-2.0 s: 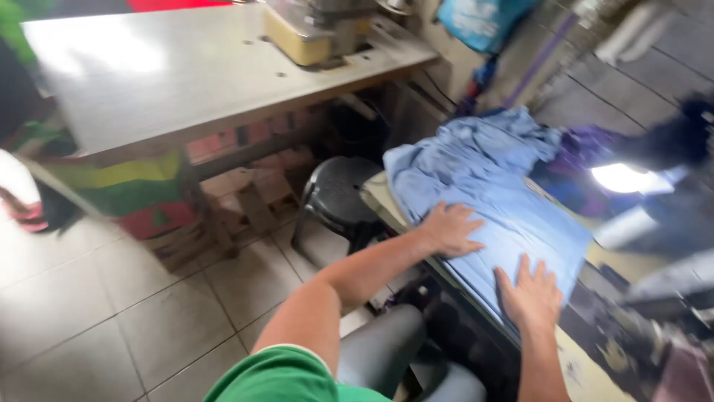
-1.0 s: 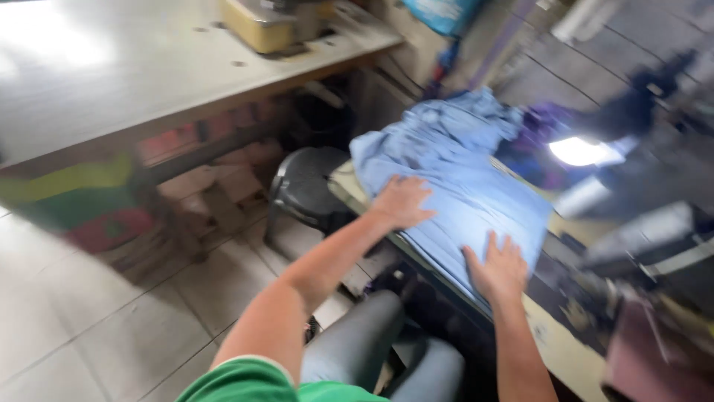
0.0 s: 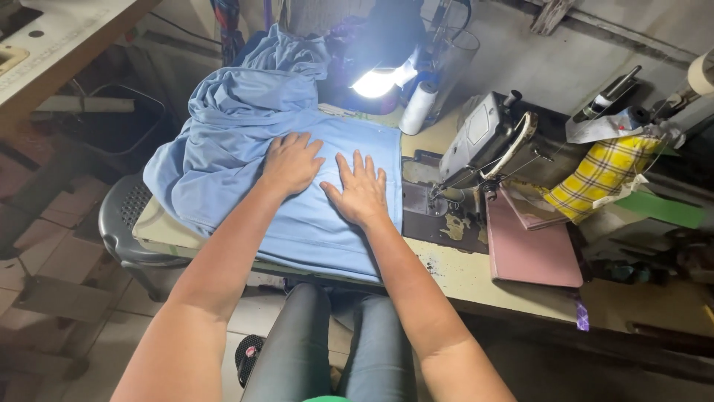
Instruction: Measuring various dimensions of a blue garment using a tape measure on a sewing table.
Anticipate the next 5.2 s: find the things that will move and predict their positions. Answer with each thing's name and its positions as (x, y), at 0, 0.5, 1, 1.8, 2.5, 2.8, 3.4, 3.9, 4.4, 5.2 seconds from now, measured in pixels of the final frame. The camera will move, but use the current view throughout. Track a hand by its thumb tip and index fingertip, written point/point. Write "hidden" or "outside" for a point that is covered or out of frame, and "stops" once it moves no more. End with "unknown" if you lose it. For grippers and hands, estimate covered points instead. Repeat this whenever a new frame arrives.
light blue garment: (279, 173) (279, 164) (279, 164) (291, 174) (287, 182) (290, 181) (287, 178) (287, 179) (286, 180) (295, 173)
left hand: (321, 158)/(320, 143) (332, 142)/(328, 146) (332, 126)/(331, 124) (365, 271)/(373, 257) (378, 274)/(380, 277) (387, 279)/(385, 279) (387, 274)/(383, 278) (385, 274)/(383, 279) (373, 280)/(378, 268) (624, 177)/(636, 179)
right hand: (320, 181)/(339, 155) (321, 179)/(344, 152) (324, 177)/(347, 152) (392, 183)/(385, 164) (410, 285)/(405, 275) (405, 298)/(405, 290) (416, 278)/(413, 272) (397, 248)/(395, 237) (399, 285)/(394, 278) (403, 294)/(400, 286)

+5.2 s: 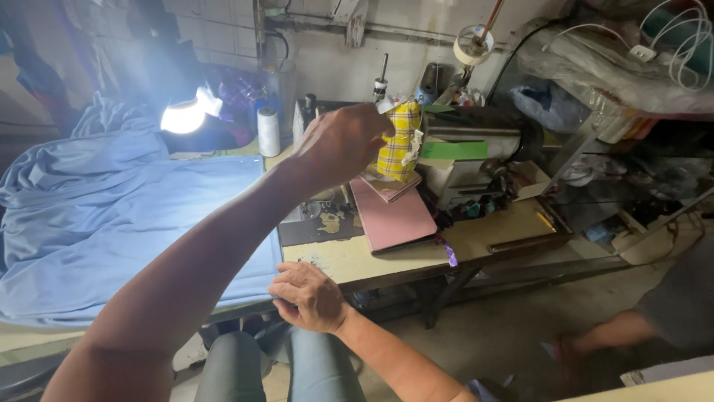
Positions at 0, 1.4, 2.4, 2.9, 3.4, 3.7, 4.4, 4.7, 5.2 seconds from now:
light blue garment: (117, 223) (118, 228) (115, 236) (121, 236) (119, 237) (119, 238) (118, 238) (115, 240) (116, 233)
left hand: (380, 135)/(390, 134) (376, 137)/(377, 132) (252, 278)/(252, 276) (246, 282)/(247, 281) (247, 281)/(248, 281) (250, 283)/(250, 282) stops
right hand: (277, 298)/(270, 291) (278, 300)/(272, 290) (279, 302)/(263, 289) (275, 292)/(266, 287) (275, 286)/(264, 283) stops

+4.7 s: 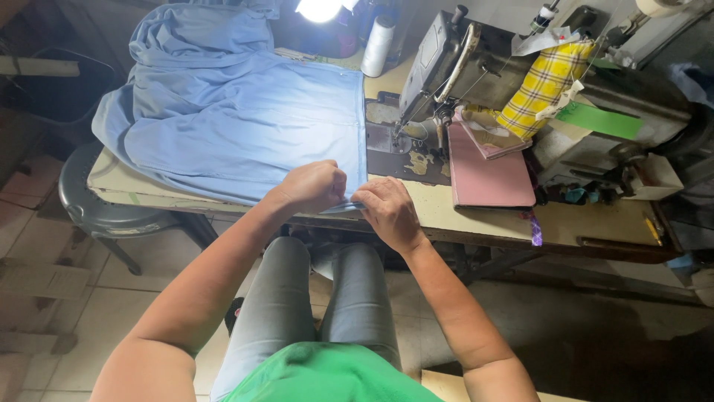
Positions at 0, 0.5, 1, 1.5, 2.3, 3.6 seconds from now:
light blue garment: (232, 117) (233, 112) (233, 112) (232, 115) (234, 112) (255, 129)
left hand: (338, 199)/(339, 198) (342, 199)/(341, 195) (341, 200)/(342, 195) (341, 199)/(344, 196) (343, 202)/(344, 197) (318, 233)/(324, 194)
right hand: (361, 201)/(353, 197) (358, 203)/(355, 195) (354, 204)/(356, 196) (355, 205)/(357, 202) (355, 204)/(355, 202) (349, 226)/(348, 205)

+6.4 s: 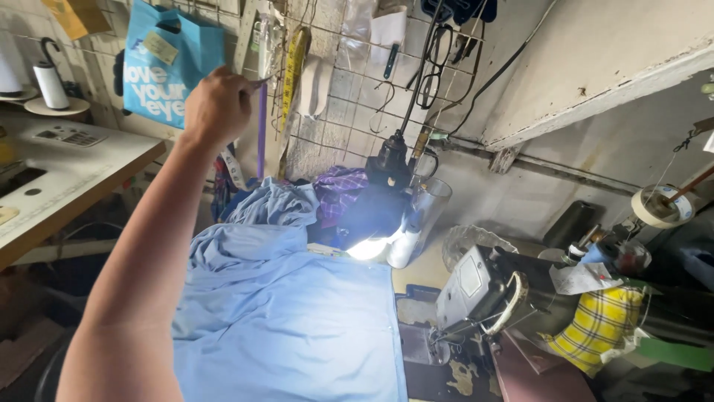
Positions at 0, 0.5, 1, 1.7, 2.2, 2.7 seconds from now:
white tape measure: (257, 87) (27, 71) outside outside outside outside
left hand: (241, 85)/(249, 100) outside/(8, 81) outside outside unknown

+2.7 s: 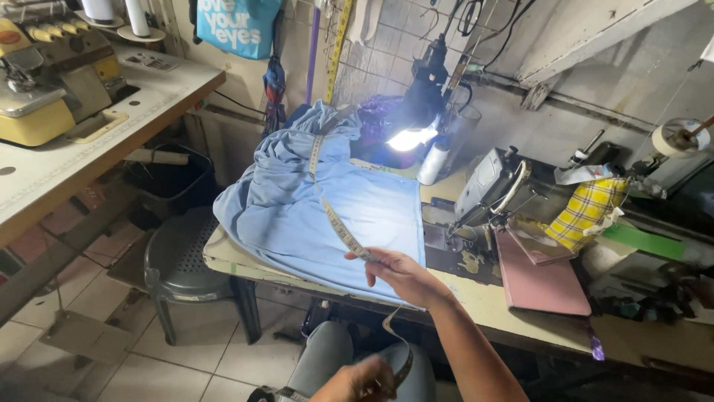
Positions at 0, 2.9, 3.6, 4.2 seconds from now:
white tape measure: (351, 243) (355, 239) (433, 265) (360, 238)
left hand: outside/(391, 389) (243, 171)/(249, 157) (402, 283)/(430, 292) (294, 140)/(291, 141)
right hand: (367, 263)/(347, 257) (637, 357)/(635, 348) (444, 315)/(427, 320) (560, 397)/(538, 388)

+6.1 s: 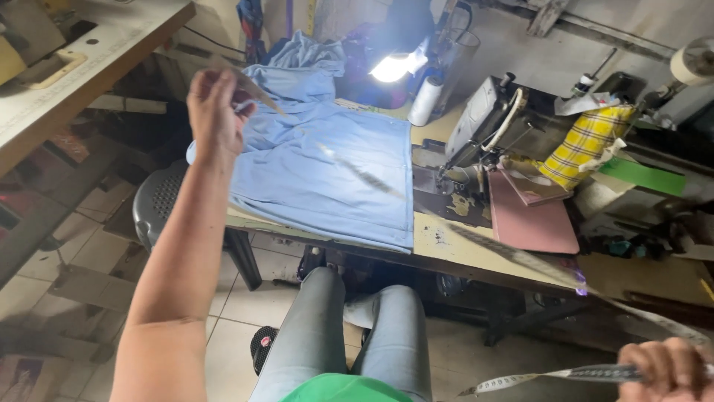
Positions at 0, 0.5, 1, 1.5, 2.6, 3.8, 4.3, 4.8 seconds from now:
white tape measure: (446, 223) (292, 369) (406, 257) (447, 261) (382, 107) (371, 111) stops
left hand: (232, 71)/(228, 79) (289, 69)/(291, 84) (429, 205)/(435, 197) (433, 241)/(437, 227) (366, 134)/(360, 131) stops
right hand: (701, 349)/(688, 363) (401, 322)/(401, 335) (416, 262)/(419, 233) (456, 251)/(447, 246) (391, 107)/(396, 107) (381, 114)/(391, 110) (378, 116)/(388, 111) (373, 118)/(385, 111)

